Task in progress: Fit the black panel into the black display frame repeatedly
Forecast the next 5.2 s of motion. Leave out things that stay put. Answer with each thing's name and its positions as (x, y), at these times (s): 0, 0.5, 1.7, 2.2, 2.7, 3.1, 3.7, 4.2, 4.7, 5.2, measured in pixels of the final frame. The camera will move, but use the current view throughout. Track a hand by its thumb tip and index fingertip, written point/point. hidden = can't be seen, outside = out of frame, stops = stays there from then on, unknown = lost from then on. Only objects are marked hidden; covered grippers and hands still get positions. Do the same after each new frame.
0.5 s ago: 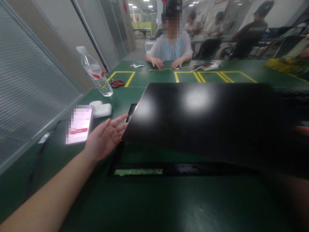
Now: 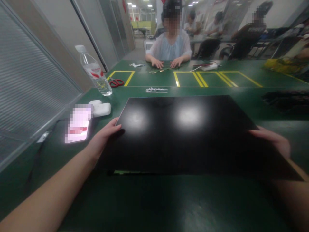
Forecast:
black rectangular display panel: (186, 129) (174, 127) (171, 130) (172, 131) (171, 130) (171, 128) (173, 129) stops
right hand: (250, 136)/(252, 135) (229, 133)/(227, 122) (234, 128)/(234, 122) (234, 129)/(233, 124) (232, 129)/(230, 125) (231, 129)/(230, 125) (234, 128)/(233, 125) (229, 130)/(229, 128) (229, 131)/(228, 130) (229, 131)/(227, 130)

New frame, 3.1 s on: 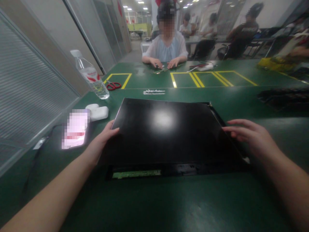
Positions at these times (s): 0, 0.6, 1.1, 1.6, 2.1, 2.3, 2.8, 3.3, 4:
right hand: (228, 129)/(227, 125) (230, 127)/(229, 124) (226, 130)/(226, 127) (226, 130)/(225, 129) stops

